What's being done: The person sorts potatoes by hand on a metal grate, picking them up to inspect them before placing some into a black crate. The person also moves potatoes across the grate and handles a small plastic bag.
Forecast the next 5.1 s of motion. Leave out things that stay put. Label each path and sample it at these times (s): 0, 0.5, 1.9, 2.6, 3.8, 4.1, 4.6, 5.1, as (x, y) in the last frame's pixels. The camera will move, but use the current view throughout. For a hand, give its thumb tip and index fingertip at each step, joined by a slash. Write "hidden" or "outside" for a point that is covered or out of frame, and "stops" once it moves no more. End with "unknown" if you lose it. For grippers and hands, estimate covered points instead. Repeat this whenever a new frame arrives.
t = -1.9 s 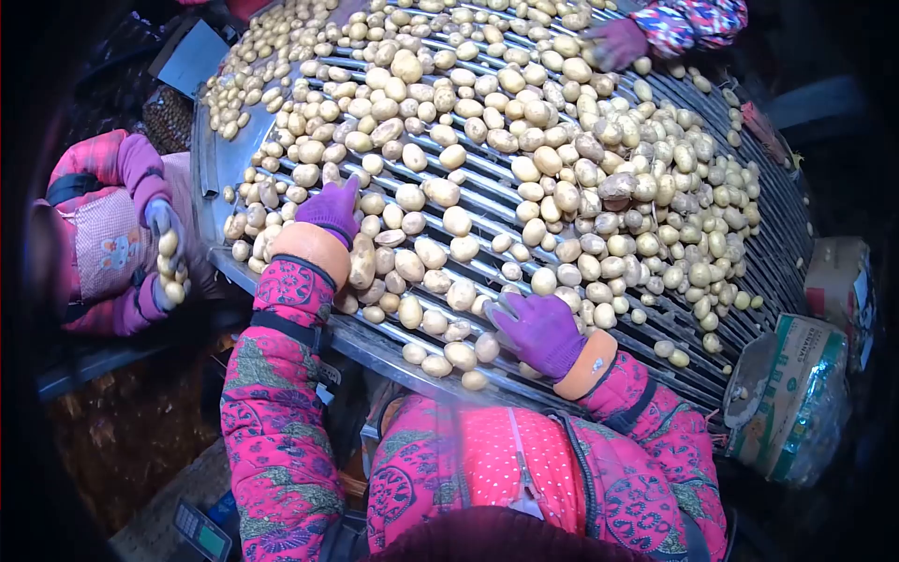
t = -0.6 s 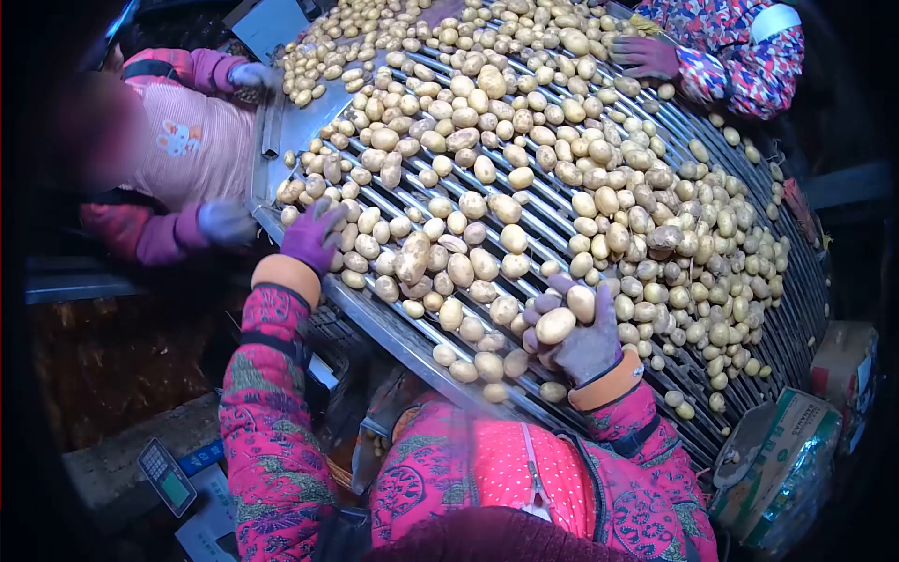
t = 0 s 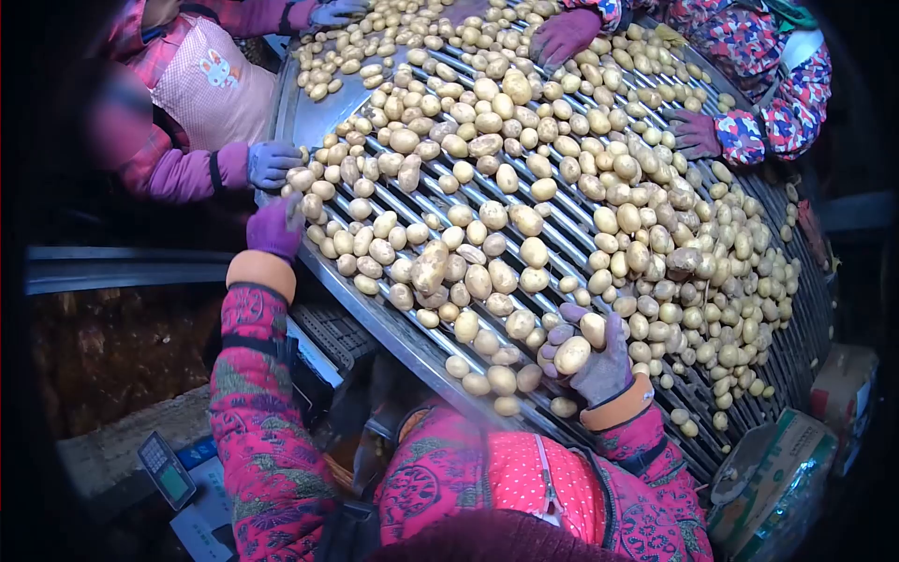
pair of pale oval potatoes: (582, 344) (569, 348) (611, 369) (479, 427) hidden hidden hidden hidden
oval yellow potato: hidden hidden (513, 407) (466, 451) hidden hidden hidden hidden
left hand: (304, 221)/(301, 189) (359, 254)/(362, 228) (504, 375)/(533, 364) (426, 408)/(483, 402) (349, 462)/(352, 455) (342, 412)/(330, 395) (509, 403)/(532, 357) (487, 353)/(499, 329)
right hand: (621, 313)/(562, 312) (603, 314)/(548, 315) (653, 357)/(617, 325) (624, 416)/(620, 378) (626, 404)/(630, 389) (621, 409)/(648, 383) (641, 405)/(661, 377) (627, 421)/(642, 388)

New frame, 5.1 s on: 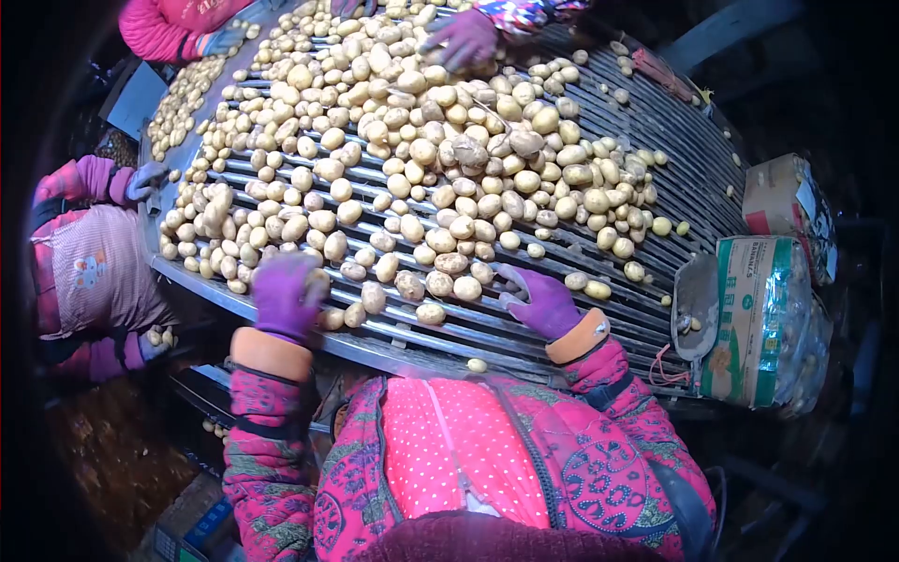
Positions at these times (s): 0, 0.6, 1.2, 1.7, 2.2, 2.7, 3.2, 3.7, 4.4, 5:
left hand: (319, 286)/(317, 259) (431, 268)/(429, 258) (358, 282)/(347, 244) (270, 321)/(287, 293) (251, 254)/(242, 237) (230, 365)/(228, 342) (317, 432)/(303, 420) (377, 332)/(385, 303) (307, 286)/(315, 272) (261, 151)/(269, 134)
right hand: (504, 302)/(502, 264) (585, 309)/(604, 280) (486, 332)/(484, 270) (406, 284)/(394, 226) (440, 343)/(420, 292) (421, 315)/(410, 274) (396, 299)/(393, 269) (464, 289)/(450, 257) stops

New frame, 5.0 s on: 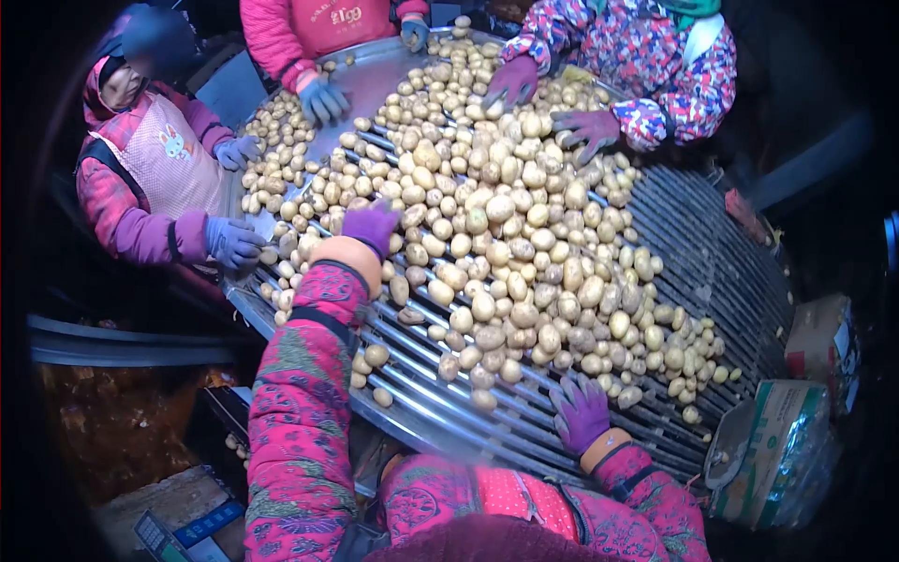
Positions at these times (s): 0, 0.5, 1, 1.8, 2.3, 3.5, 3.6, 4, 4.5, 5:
rough brown potato: hidden hidden hidden hidden hidden (445, 345) (426, 379) (339, 471) hidden hidden
left hand: (383, 230)/(396, 214) (390, 238)/(390, 217) (342, 387)/(335, 323) (339, 468)/(325, 449) (472, 366)/(482, 364) (426, 343)/(442, 306) (402, 380)/(423, 342) (300, 471)/(325, 442) (367, 548)/(356, 541) (401, 409)/(398, 381)
right hand: (558, 419)/(553, 391) (558, 417)/(553, 391) (556, 419)/(553, 392) (557, 418)/(555, 393) (558, 419)/(556, 393) (555, 417)/(553, 394) (555, 416)/(554, 393) (555, 414)/(551, 390) (554, 408)/(551, 392) (607, 424)/(612, 406)

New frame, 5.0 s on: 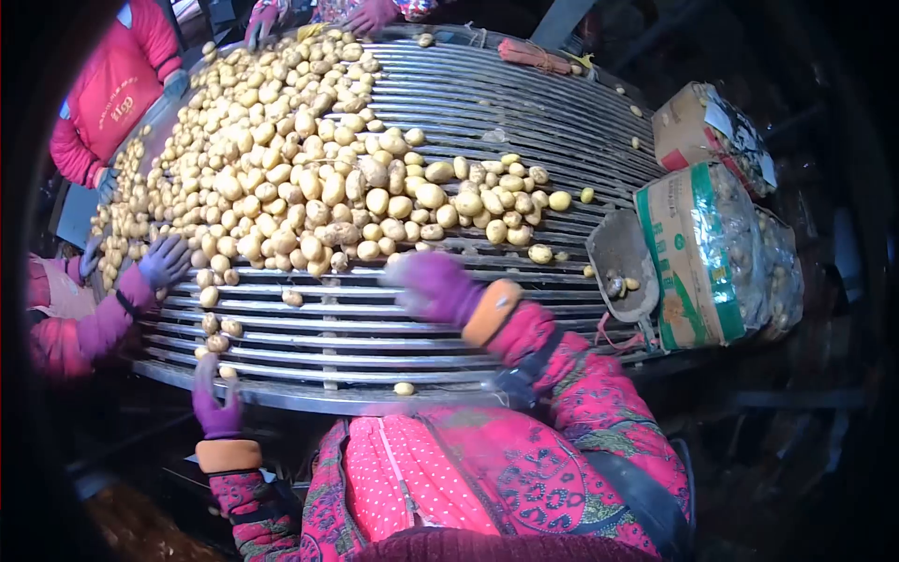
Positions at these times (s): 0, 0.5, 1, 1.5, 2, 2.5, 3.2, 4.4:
left hand: (229, 380)/(211, 355) (261, 366)/(233, 337) (261, 365)/(229, 333) (260, 362)/(228, 330) (258, 361)/(231, 330) (254, 362)/(231, 332) (250, 358)/(226, 332) (263, 370)/(244, 342)
right hand: (398, 301)/(388, 279) (335, 177)/(329, 156) (245, 292)/(233, 252) (347, 271)/(342, 231) (518, 180)/(528, 165) (363, 258)/(359, 215) (398, 344)/(386, 305) (363, 232)/(354, 232)

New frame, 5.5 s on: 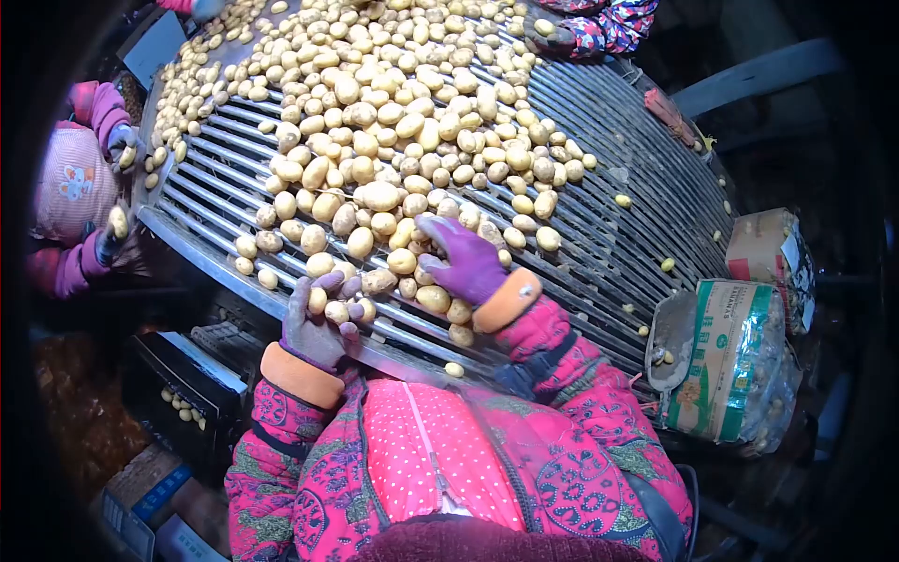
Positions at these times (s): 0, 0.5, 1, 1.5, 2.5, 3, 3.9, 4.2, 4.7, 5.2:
handful of small potatoes: (334, 308) (322, 303) (334, 319) (341, 316) (353, 323) (380, 288) (253, 396) (302, 337) (361, 284) (370, 274)
left hand: (297, 278)/(334, 271) (288, 278)/(321, 274) (307, 287)/(334, 299) (319, 285)/(349, 276) (333, 291)/(368, 287) (342, 260)/(392, 245) (226, 410)/(234, 366) (281, 338)/(300, 293) (334, 256)/(375, 246) (360, 274)/(390, 236)
right hand: (423, 262)/(422, 223) (454, 338)/(441, 315) (460, 260)/(460, 244) (441, 253)/(446, 232) (427, 282)/(420, 260) (429, 285)/(414, 242) (416, 293)/(408, 270) (356, 334)/(344, 271) (396, 282)/(377, 240) (395, 285)/(374, 237)

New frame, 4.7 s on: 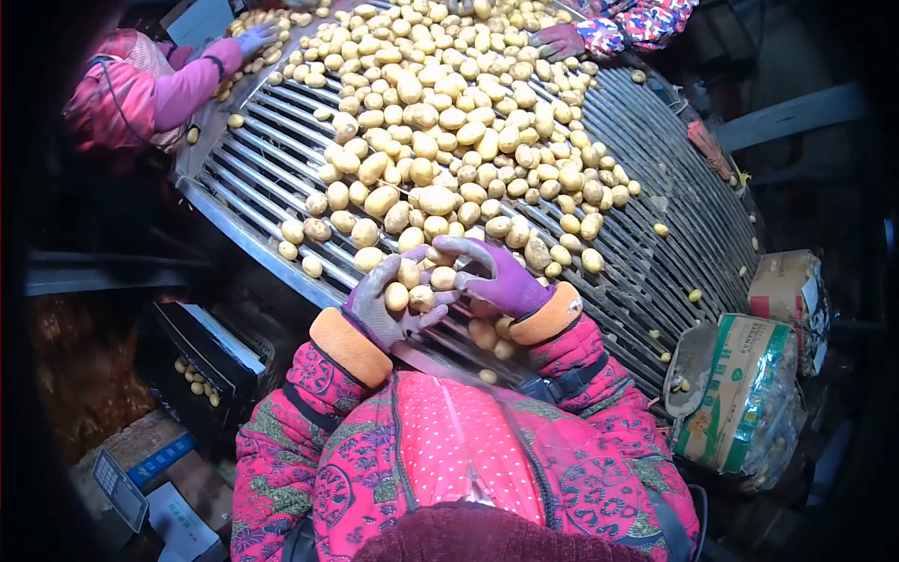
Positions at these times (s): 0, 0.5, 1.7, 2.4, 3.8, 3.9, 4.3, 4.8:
handful of small potatoes: (417, 285) (429, 277) (437, 279) (337, 326) hidden hidden hidden hidden
blemished pale potato: hidden hidden hidden (474, 256) (514, 263) (514, 263) hidden hidden
left hand: (393, 255)/(434, 249) (426, 277)/(451, 242) (388, 253)/(450, 247) (304, 311)/(336, 285) (306, 431)/(301, 429) (292, 417)/(285, 416) (363, 202)/(352, 187) (369, 212)/(357, 196)
right hand: (454, 287)/(437, 244) (453, 291)/(433, 240) (456, 277)/(454, 243) (505, 234)/(468, 232) (552, 292)/(566, 263) (527, 318)/(549, 275) (484, 325)/(489, 279) (558, 251)/(566, 223)

